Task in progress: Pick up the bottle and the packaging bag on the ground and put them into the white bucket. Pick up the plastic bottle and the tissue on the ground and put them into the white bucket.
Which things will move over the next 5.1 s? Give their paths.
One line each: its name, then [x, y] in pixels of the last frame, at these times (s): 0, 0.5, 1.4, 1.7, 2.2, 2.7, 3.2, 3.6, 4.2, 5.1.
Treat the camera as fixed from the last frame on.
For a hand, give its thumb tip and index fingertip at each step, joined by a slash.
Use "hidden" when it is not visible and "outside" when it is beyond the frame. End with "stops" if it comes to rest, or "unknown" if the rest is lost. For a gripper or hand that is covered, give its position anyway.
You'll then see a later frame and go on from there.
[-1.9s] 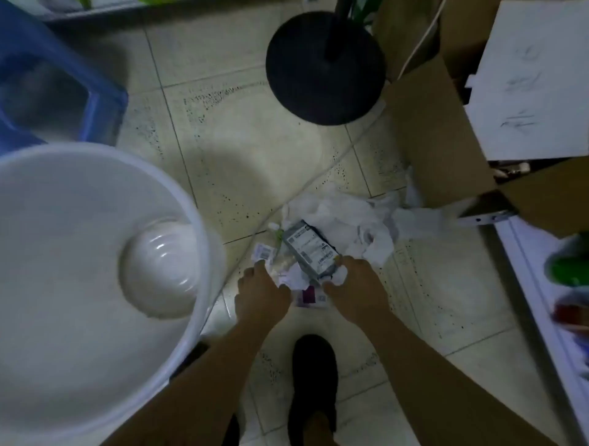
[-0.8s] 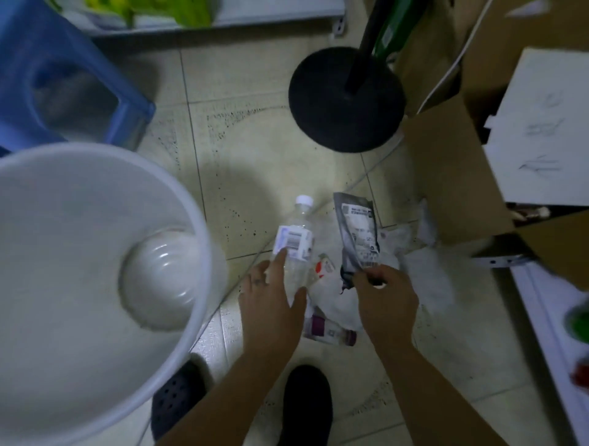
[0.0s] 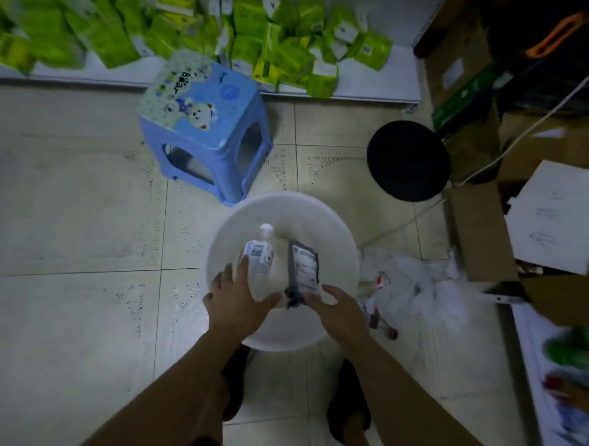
gray packaging bag with label: [303, 271] [291, 261] stops
clear bottle with purple cap: [375, 321] [375, 321] [375, 321] [367, 319] [378, 318] [389, 303] [397, 255] [277, 266] hidden hidden
white tissue: hidden hidden hidden [436, 313] [420, 310] [422, 304] [426, 256] [322, 282] hidden hidden
white tissue: hidden hidden hidden hidden hidden [484, 376] [484, 376] [484, 376] [484, 376] [452, 324]
left hand: [279, 292]/[242, 253] [393, 328]/[374, 277] [402, 351]/[407, 325] [381, 338]/[392, 314] [394, 323]/[392, 293] [414, 301]/[401, 276] [431, 267]/[406, 241] [309, 259]/[272, 236] [420, 280]/[421, 253] [441, 329]/[445, 309]
right hand: [305, 294]/[318, 286] [419, 353]/[444, 324] [447, 345]/[451, 320] [436, 323]/[438, 310] [425, 313]/[426, 317] [428, 299]/[423, 303] [425, 260]/[432, 262] [325, 283]/[313, 268] [439, 286]/[447, 258] [450, 325]/[447, 317]

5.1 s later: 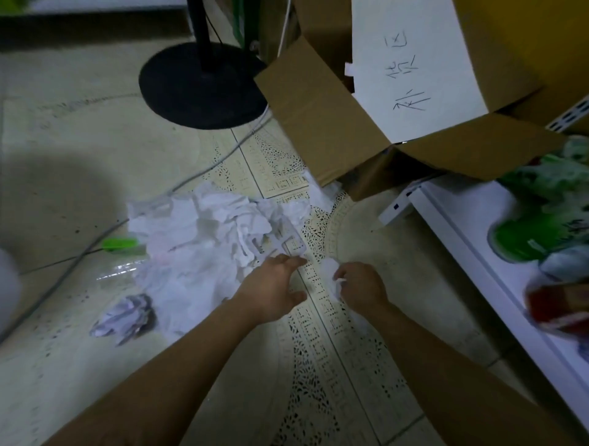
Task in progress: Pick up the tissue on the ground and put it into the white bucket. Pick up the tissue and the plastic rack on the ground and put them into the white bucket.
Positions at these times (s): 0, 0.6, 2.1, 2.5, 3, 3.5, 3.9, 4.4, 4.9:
white tissue: [332, 279] [312, 201] hidden hidden hidden hidden hidden hidden hidden
white tissue: [262, 225] [265, 215] outside outside hidden hidden hidden hidden hidden
white tissue: hidden hidden hidden hidden hidden [195, 283] [195, 283] [199, 280] [201, 301]
white tissue: hidden hidden hidden hidden hidden [202, 311] [202, 311] [202, 311] [252, 307]
left hand: [308, 294]/[306, 254] [271, 220]/[258, 224] unknown
right hand: [343, 284]/[336, 274] [313, 210]/[311, 196] unknown

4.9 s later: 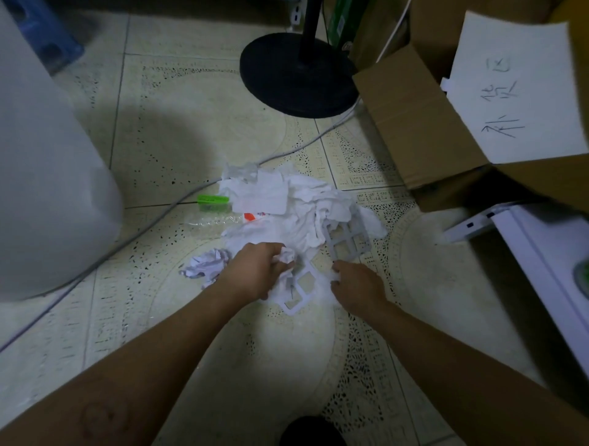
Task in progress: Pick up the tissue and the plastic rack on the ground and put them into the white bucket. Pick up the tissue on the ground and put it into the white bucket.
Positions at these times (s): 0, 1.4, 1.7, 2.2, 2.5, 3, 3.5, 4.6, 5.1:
crumpled paper ball: [205, 265] [205, 265] [205, 265] [205, 265] [220, 269] [238, 248] [261, 204] outside outside
white plastic grid rack: [300, 289] [300, 289] [300, 289] [300, 289] [300, 289] [297, 280] [311, 280] [145, 46] outside
white tissue: [283, 267] outside hidden hidden hidden hidden hidden hidden hidden
white tissue: [329, 283] outside hidden hidden hidden hidden hidden hidden hidden
left hand: [290, 258]/[282, 270] outside [138, 42]/outside [231, 256]/[232, 220] [223, 280]/[222, 257] [238, 259]/[239, 240] [262, 216]/[267, 189] outside outside
right hand: [334, 278]/[335, 271] outside [187, 68]/outside [288, 273]/[288, 231] [302, 300]/[297, 272] [302, 277]/[299, 282] [325, 223]/[327, 218] [153, 46]/[163, 59] outside

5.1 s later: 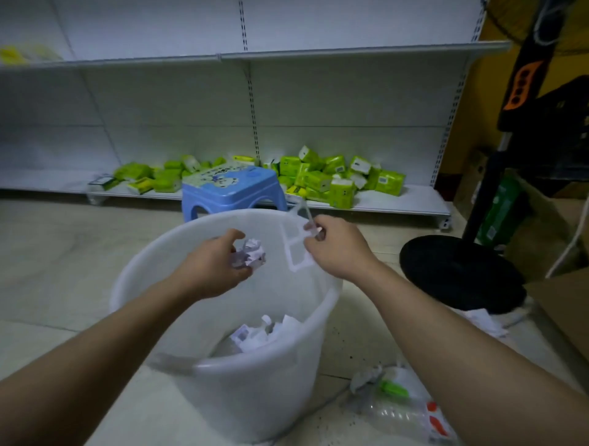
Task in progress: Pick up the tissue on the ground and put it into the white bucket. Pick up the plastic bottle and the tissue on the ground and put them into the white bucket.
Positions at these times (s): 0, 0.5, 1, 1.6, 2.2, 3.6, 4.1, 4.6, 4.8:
white tissue: [483, 322] [483, 322] [483, 322] [483, 322] [469, 343] [421, 236] [254, 328] hidden hidden
left hand: [254, 270]/[242, 231] [386, 285]/[384, 246] [460, 372]/[450, 333] [439, 392]/[426, 364] [466, 378]/[453, 335] [365, 215]/[365, 219] [318, 269]/[312, 241] [442, 412]/[436, 374] [421, 440]/[424, 390]
right hand: [306, 240]/[303, 234] [426, 297]/[433, 251] [539, 377]/[541, 349] [457, 349]/[457, 334] [469, 341]/[466, 333] [427, 238]/[422, 231] [330, 269]/[322, 233] [486, 413]/[478, 383] outside/[493, 408]

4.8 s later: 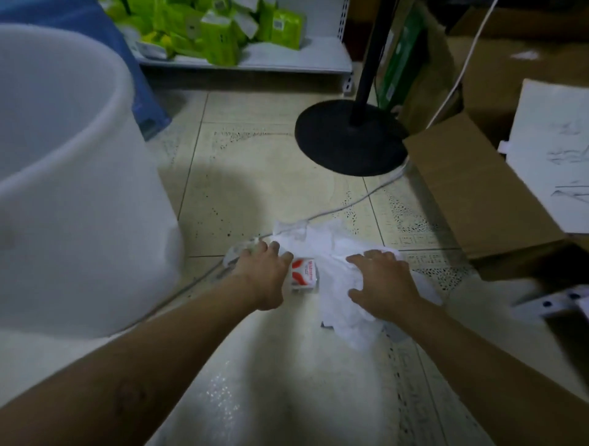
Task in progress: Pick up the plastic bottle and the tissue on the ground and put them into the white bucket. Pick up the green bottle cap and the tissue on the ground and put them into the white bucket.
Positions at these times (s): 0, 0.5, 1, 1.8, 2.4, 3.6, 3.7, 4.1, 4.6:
clear bottle with red-white label: [291, 275] [282, 285] [258, 251] outside hidden hidden hidden hidden hidden
translucent gray plastic rack: [237, 255] [237, 255] [237, 255] [237, 255] [237, 255] [238, 251] [239, 255] [247, 240] [252, 160]
white tissue: [345, 280] [343, 283] [311, 286] outside hidden hidden hidden hidden hidden
white tissue: hidden hidden hidden hidden hidden [312, 291] [311, 289] [316, 268] [302, 182]
left hand: [278, 294]/[288, 251] [295, 303]/[280, 271] [273, 264]/[248, 232] outside [107, 110]/[123, 52] [237, 275]/[239, 263] [233, 275]/[239, 261] [236, 244]/[247, 228] [244, 142]/[242, 151]
right hand: [346, 288]/[348, 254] [347, 286]/[347, 283] [317, 281]/[328, 303] outside/[5, 42] [147, 119]/[139, 19] [317, 296]/[317, 266] [320, 290]/[315, 274] [316, 262]/[320, 278] [314, 167]/[297, 171]

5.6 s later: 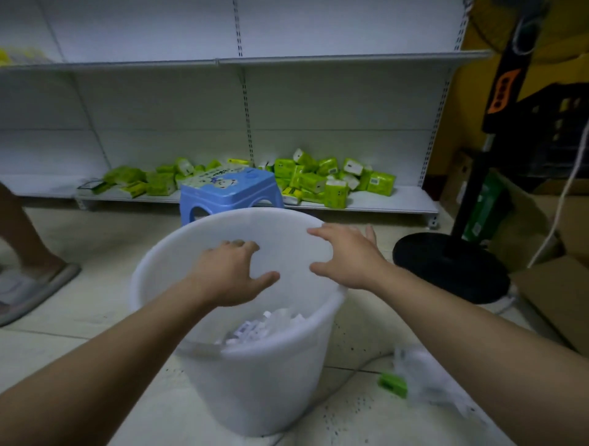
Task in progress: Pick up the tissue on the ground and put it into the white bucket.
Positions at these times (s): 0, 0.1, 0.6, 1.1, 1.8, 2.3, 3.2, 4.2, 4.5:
small green plastic piece: [393, 384] [393, 384] [393, 384] [393, 384] [408, 418] [439, 380] [243, 317] hidden hidden
white tissue: outside outside outside outside outside [525, 435] [311, 274] hidden hidden
left hand: [279, 270]/[257, 242] [318, 269]/[299, 237] [431, 322]/[420, 282] [410, 409]/[401, 374] [405, 416]/[402, 402] [445, 380]/[438, 364] [276, 256]/[267, 226] [450, 404]/[441, 371] [452, 390]/[446, 356]
right hand: [308, 264]/[306, 226] [328, 265]/[327, 222] [465, 352]/[452, 297] outside/[471, 425] outside [505, 400]/[486, 398] [307, 263]/[293, 224] [519, 424]/[512, 401] [497, 427]/[509, 384]

